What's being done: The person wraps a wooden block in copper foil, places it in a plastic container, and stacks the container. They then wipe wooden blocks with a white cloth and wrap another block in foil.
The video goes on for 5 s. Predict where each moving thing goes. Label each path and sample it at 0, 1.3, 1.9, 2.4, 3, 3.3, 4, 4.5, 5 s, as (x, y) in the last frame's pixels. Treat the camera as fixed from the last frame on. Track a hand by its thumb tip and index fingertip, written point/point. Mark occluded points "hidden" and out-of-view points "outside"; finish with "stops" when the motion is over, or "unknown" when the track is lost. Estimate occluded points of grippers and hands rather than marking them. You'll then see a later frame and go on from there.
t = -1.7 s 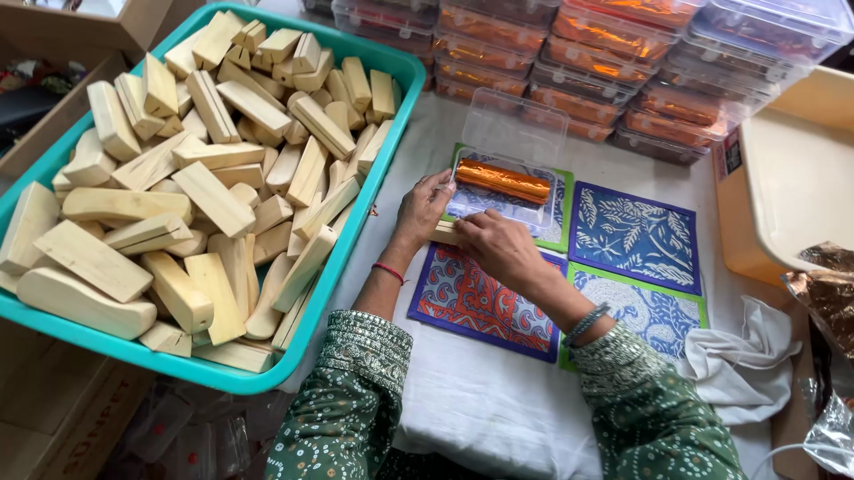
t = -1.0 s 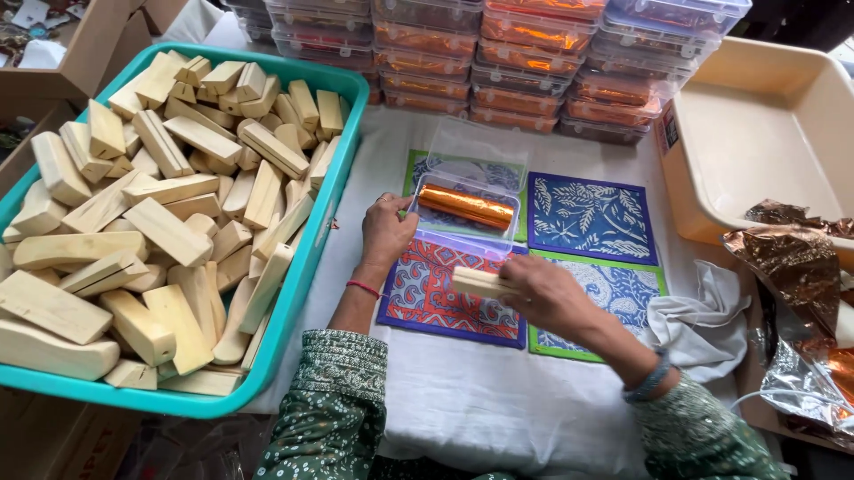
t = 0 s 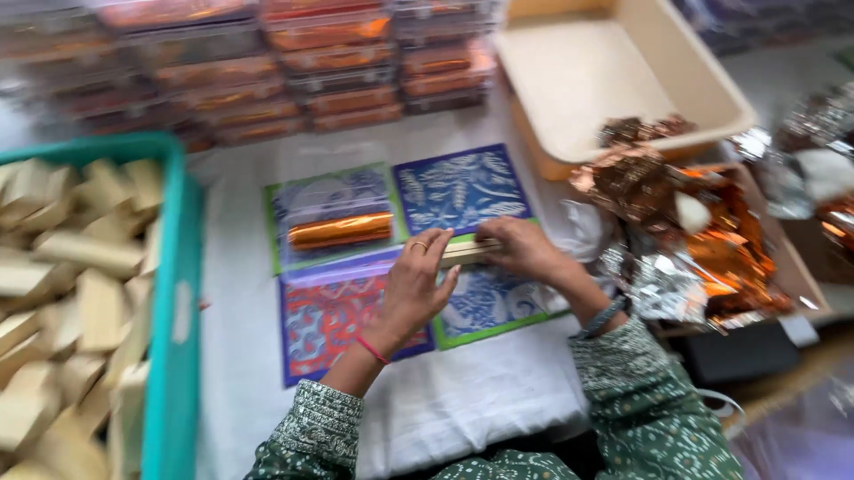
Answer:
pale wooden block: (464, 251) (475, 255) (461, 252) (459, 253) (471, 251) (519, 203) (467, 249) (491, 241) (462, 236)
copper and silver foil sheet: (630, 189) (770, 138) (532, 189) (463, 333) (455, 321) (478, 323) (477, 276) (481, 286) (490, 288)
left hand: (457, 267)/(450, 232) (465, 276)/(463, 241) (451, 247)/(457, 237) (454, 261)/(460, 239) (439, 295)/(440, 277) (449, 278)/(453, 254) (450, 242)/(431, 199) (442, 239)/(422, 204) (452, 255)/(409, 208)
right hand: (484, 257)/(480, 240) (798, 174)/(807, 162) (578, 195)/(580, 191) (502, 368)/(482, 369) (483, 267)/(476, 240) (531, 232)/(532, 211) (476, 267)/(476, 242) (509, 259)/(513, 236) (477, 249)/(472, 226)

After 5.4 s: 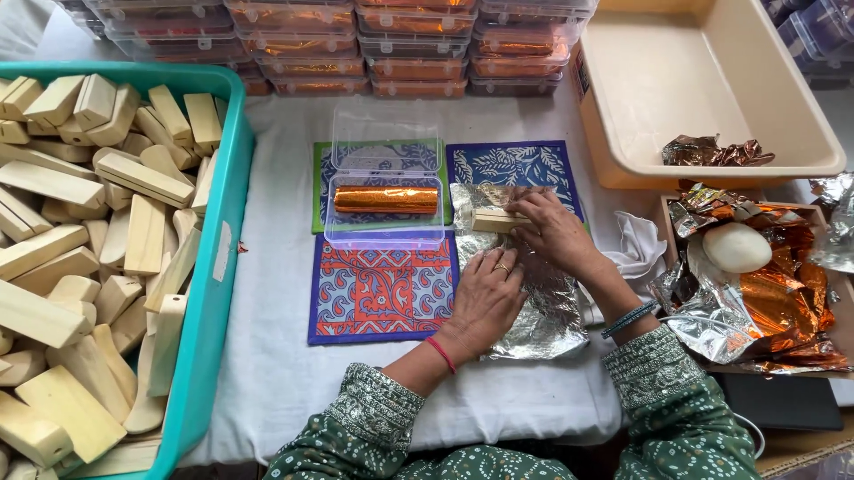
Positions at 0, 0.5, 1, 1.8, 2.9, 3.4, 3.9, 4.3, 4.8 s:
copper and silver foil sheet: (527, 280) (526, 281) (527, 278) (523, 283) (518, 277) (517, 270) (519, 267) (516, 266) (508, 264)
left hand: (524, 296)/(520, 267) (527, 298)/(519, 266) (527, 297)/(520, 266) (490, 235)/(504, 214) (482, 243)/(487, 243) (490, 221)/(487, 211) (484, 210)/(490, 210) (477, 216)/(494, 198) (484, 229)/(476, 177)
right hand: (514, 234)/(512, 209) (512, 233)/(508, 210) (508, 202)/(508, 178) (527, 232)/(522, 221) (526, 237)/(527, 215) (534, 231)/(537, 210) (532, 227)/(542, 199) (533, 232)/(536, 206) (533, 235)/(539, 211)

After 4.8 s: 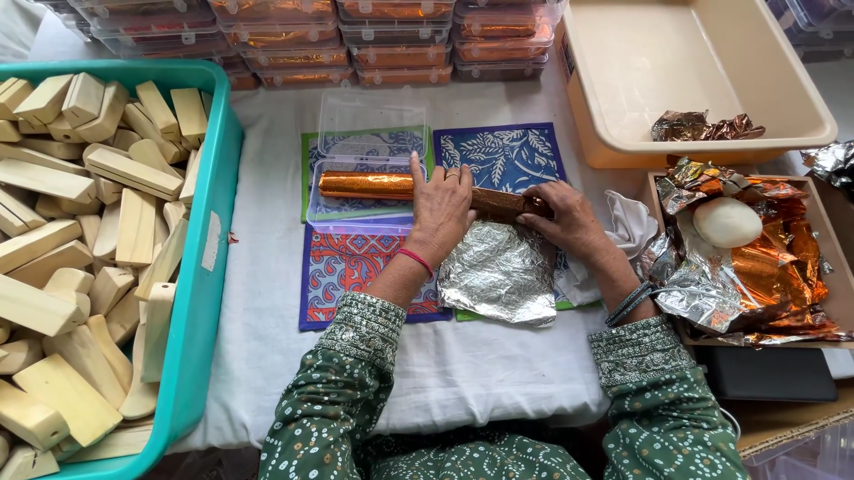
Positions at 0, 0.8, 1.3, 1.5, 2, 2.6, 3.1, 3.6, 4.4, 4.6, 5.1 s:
copper and silver foil sheet: (498, 251) (502, 254) (502, 257) (503, 257) (495, 242) (482, 231) (481, 235) (479, 232) (479, 236) (479, 236) (482, 245)
left hand: (473, 217)/(463, 165) (471, 209)/(477, 210) (473, 220)/(482, 220) (468, 230)/(477, 230) (516, 311)/(496, 280) (512, 306)/(501, 265) (511, 316)/(499, 272) (510, 317)/(500, 272) (509, 316)/(501, 269) (505, 312)/(501, 269) (464, 255)/(461, 247)
right hand: (521, 221)/(526, 197) (519, 232)/(525, 212) (516, 233)/(521, 211) (513, 237)/(522, 220) (511, 226)/(522, 213) (503, 226)/(512, 215) (504, 228)/(510, 214) (504, 238)/(510, 224) (506, 250)/(501, 227) (511, 252)/(500, 238) (501, 263)/(506, 233)

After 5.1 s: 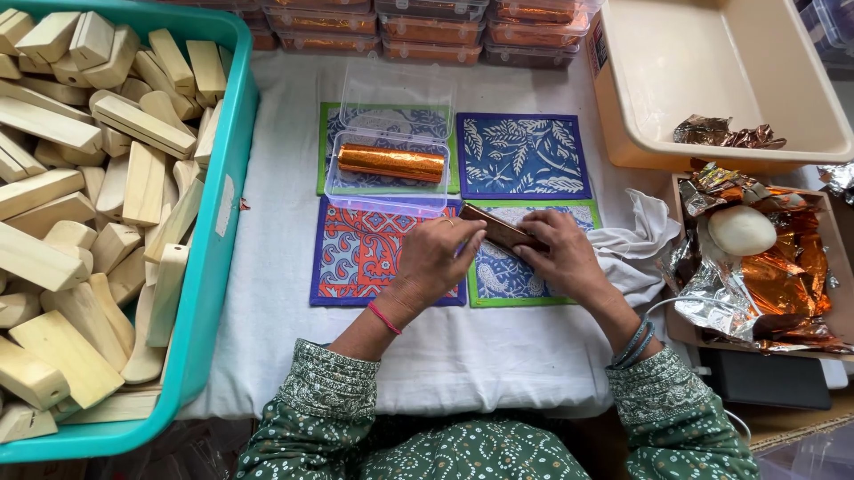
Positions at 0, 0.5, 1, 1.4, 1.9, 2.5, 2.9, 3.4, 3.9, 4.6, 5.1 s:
copper and silver foil sheet: (502, 231) (499, 240) (497, 235) (452, 195) (376, 163) (383, 174) (383, 178) (379, 184) (390, 185) stops
left hand: (486, 238)/(483, 230) (476, 229)/(474, 224) (430, 198)/(432, 189) (311, 160)/(313, 147) (310, 165)/(306, 139) (340, 179)/(339, 160) (351, 181)/(348, 163) (375, 197)/(353, 175) (369, 190)/(341, 187) (352, 186)/(343, 188) (344, 185)/(338, 181)
right hand: (518, 250)/(525, 220) (521, 261)/(524, 235) (521, 258)/(519, 232) (472, 215)/(470, 187) (399, 185)/(397, 159) (395, 188)/(393, 167) (394, 191)/(391, 169) (385, 195)/(381, 174) (422, 166)/(415, 154) (418, 192)/(433, 183) (426, 190)/(421, 172)

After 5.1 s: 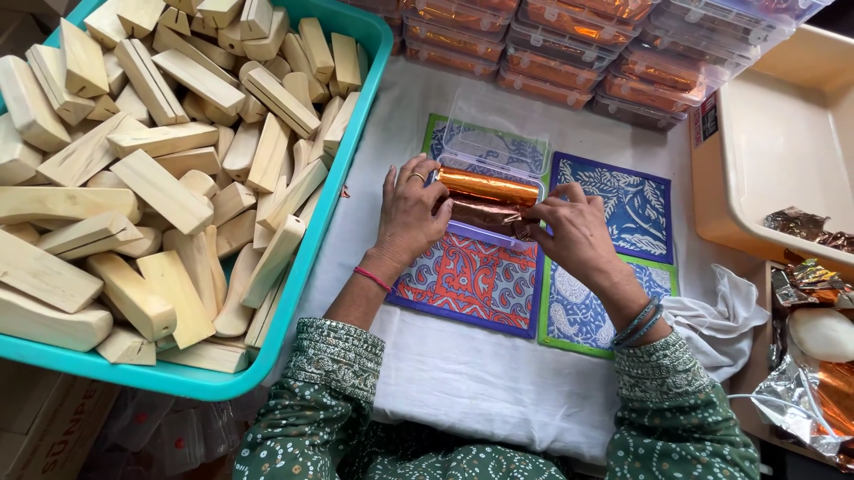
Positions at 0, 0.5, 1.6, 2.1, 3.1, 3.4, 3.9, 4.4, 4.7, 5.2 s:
left hand: (448, 204)/(443, 199) (482, 219)/(474, 209) (455, 218)/(451, 197) (449, 207)/(450, 192) (449, 207)/(451, 189) (455, 208)/(455, 184) (421, 157)/(426, 146) (452, 192)/(439, 151) (452, 196)/(453, 168) (459, 236)/(459, 176)
right hand: (528, 229)/(526, 211) (517, 238)/(521, 222) (514, 234)/(517, 216) (510, 230)/(521, 222) (525, 224)/(537, 210) (535, 202)/(551, 186) (599, 140)/(576, 146) (533, 227)/(533, 212) (534, 223)/(536, 207) (535, 222)/(538, 205)

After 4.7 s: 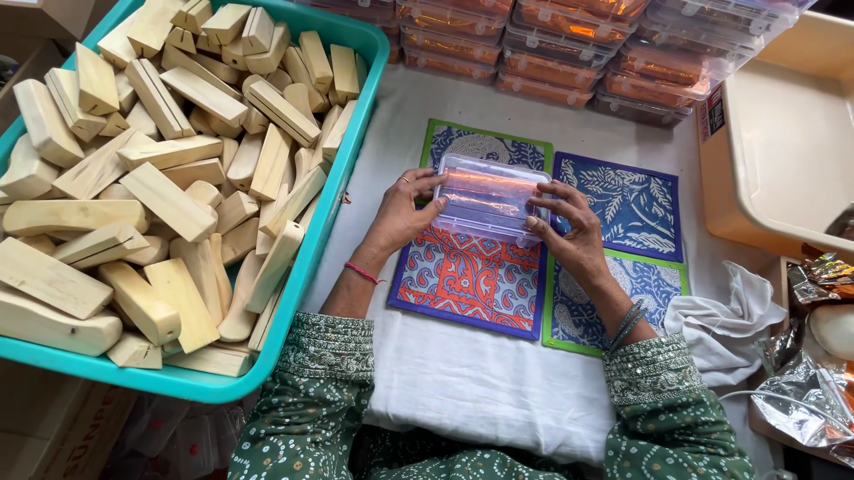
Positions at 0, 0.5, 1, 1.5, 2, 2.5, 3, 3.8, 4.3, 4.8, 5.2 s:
clear plastic container with hinged lid: (490, 199) (491, 200) (492, 199) (496, 189) (492, 167) (489, 135) outside outside outside outside hidden
left hand: (445, 200)/(446, 173) (453, 239)/(451, 180) (454, 240)/(452, 179) (456, 196)/(445, 159) (439, 170)/(433, 146) (404, 149)/(421, 130) (449, 178)/(457, 176) (458, 192)/(466, 197) (460, 195)/(466, 202) (461, 200)/(464, 205) (460, 207)/(464, 204)
right hand: (527, 224)/(530, 207) (528, 222)/(531, 205) (545, 208)/(550, 191) (551, 203)/(549, 195) (522, 227)/(560, 167) (525, 184)/(541, 146) outside outside outside (533, 45)/(529, 45) (647, 264)/(637, 246)

